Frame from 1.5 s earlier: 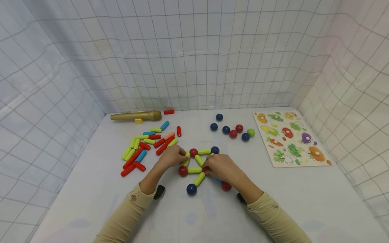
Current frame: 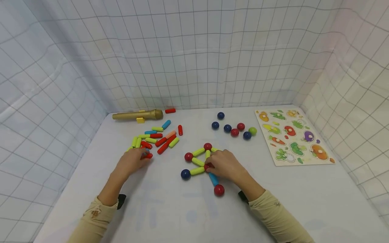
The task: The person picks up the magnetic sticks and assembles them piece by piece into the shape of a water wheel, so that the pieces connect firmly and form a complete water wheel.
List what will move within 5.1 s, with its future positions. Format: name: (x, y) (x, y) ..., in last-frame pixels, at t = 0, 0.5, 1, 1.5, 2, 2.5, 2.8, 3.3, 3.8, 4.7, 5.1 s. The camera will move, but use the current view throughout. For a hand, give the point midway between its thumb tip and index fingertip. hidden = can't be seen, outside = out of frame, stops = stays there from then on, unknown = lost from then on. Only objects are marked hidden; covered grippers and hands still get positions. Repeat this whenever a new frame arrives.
lime green magnetic stick: (199, 152) (199, 152) (199, 152) (204, 151) (207, 150) (216, 148) (219, 148) (219, 148) (219, 148) hidden hidden
red magnetic stick: (148, 156) (183, 158) (186, 167) (189, 163) (190, 160) (198, 151) (201, 150) stops
red magnetic stick: (133, 168) (133, 168) (133, 168) (133, 168) (133, 168) (142, 164) (159, 167) (188, 171) (193, 172) (189, 166) (190, 163)
left hand: (145, 159) (177, 156) (180, 164) (183, 161) (168, 159) (138, 168) (139, 158) (180, 165) (186, 169) (167, 156) (141, 153)

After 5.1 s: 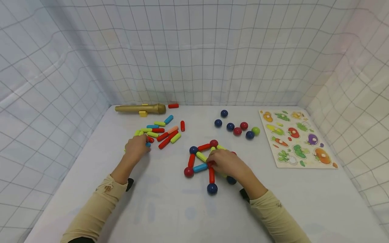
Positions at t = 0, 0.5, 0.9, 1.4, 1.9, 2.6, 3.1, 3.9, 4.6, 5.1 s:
red magnetic stick: (204, 147) (219, 145) (219, 145) (219, 145) (221, 148) (222, 147) hidden hidden hidden hidden
red magnetic stick: (191, 161) (200, 149) (201, 149) (201, 149) (201, 149) (205, 147) (217, 145) (221, 147) stops
light blue magnetic stick: (148, 144) (171, 151) (192, 163) (194, 168) (193, 166) (193, 161) (199, 151) (202, 149) stops
red magnetic stick: (164, 143) (164, 143) (164, 143) (164, 143) (164, 143) (165, 144) (174, 152) (190, 166) (193, 165) (194, 165)
left hand: (142, 147) (164, 147) (183, 160) (186, 165) (186, 162) (161, 140) (163, 138) (184, 163) (187, 162) (189, 161)

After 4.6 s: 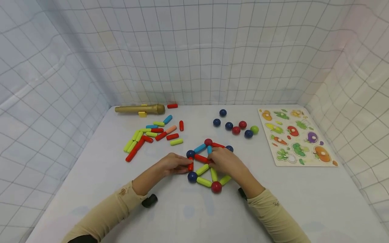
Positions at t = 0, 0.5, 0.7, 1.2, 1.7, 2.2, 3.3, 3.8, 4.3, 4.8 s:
lime green magnetic stick: (225, 180) (225, 180) (225, 180) (218, 178) (222, 176) (222, 176) (221, 173) stops
red magnetic stick: (218, 146) (218, 146) (218, 146) (213, 147) (211, 145) (211, 145) (205, 145) (199, 144) stops
light blue magnetic stick: (200, 148) (200, 148) (200, 148) (194, 148) (194, 149) hidden (189, 150) stops
lime green magnetic stick: (176, 142) (176, 142) (176, 142) (176, 142) (177, 142) (196, 144) (204, 154) stops
dark blue magnetic ball: (249, 134) (249, 134) (249, 134) (249, 134) (249, 134) (249, 134) (249, 134) (246, 133) (210, 142) (204, 147)
left hand: (185, 161) (187, 160) (186, 160) (180, 161) (173, 140) (192, 146) (179, 157) (179, 159) stops
right hand: (203, 165) (203, 164) (204, 164) (219, 173) (220, 169) (220, 169) unknown

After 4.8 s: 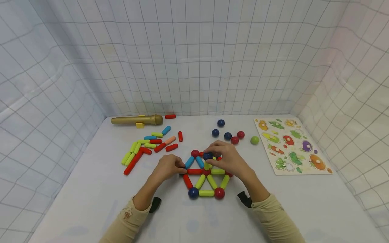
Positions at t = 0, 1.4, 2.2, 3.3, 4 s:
red magnetic stick: (188, 182) (192, 190) stops
red magnetic stick: (171, 147) (179, 145) (203, 149) stops
red magnetic stick: (146, 151) (146, 151) (146, 151) (151, 141) (191, 151)
left hand: (180, 170) (176, 144) (194, 146) (152, 143) (186, 150)

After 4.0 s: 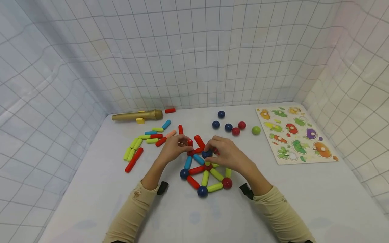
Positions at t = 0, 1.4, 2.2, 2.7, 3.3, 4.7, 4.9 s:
lime green magnetic stick: (228, 173) (228, 173) (228, 173) (228, 173) (228, 173) (221, 178) (221, 179)
light blue magnetic stick: (188, 163) (188, 163) (188, 163) (188, 163) (188, 163) (191, 152) (191, 154)
red magnetic stick: (193, 182) (193, 182) (193, 182) (193, 182) (193, 182) (184, 170) (185, 172)
red magnetic stick: (190, 145) (190, 145) (190, 145) (190, 145) (190, 145) (198, 139) (199, 140)
red magnetic ball: (236, 132) (236, 132) (231, 123) (188, 132) (188, 136) (200, 132) (200, 132)
left hand: (185, 144) (178, 173) (179, 173) (180, 172) (180, 173) (173, 127) (174, 128)
right hand: (200, 157) (199, 157) (220, 126) (182, 132) (181, 136) (197, 152) (197, 153)

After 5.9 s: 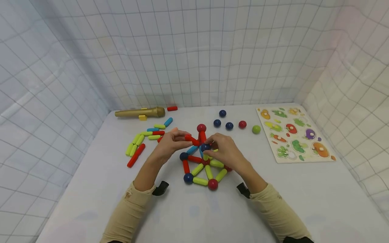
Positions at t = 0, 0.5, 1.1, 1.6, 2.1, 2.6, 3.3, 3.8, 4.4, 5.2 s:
red magnetic stick: (172, 109) (172, 109) hidden hidden (185, 131) (185, 148) (185, 153) stops
lime green magnetic ball: (257, 129) (257, 129) (257, 129) (257, 129) (257, 129) (257, 129) (257, 129) (257, 127) (198, 128) (183, 143)
left hand: (185, 139) (187, 140) (171, 110) (170, 109) (182, 129) (181, 149) (178, 156) (178, 159) stops
right hand: (198, 149) (198, 149) (199, 151) (200, 152) (201, 150) (201, 151) (203, 148) (247, 128) (191, 127) (174, 145)

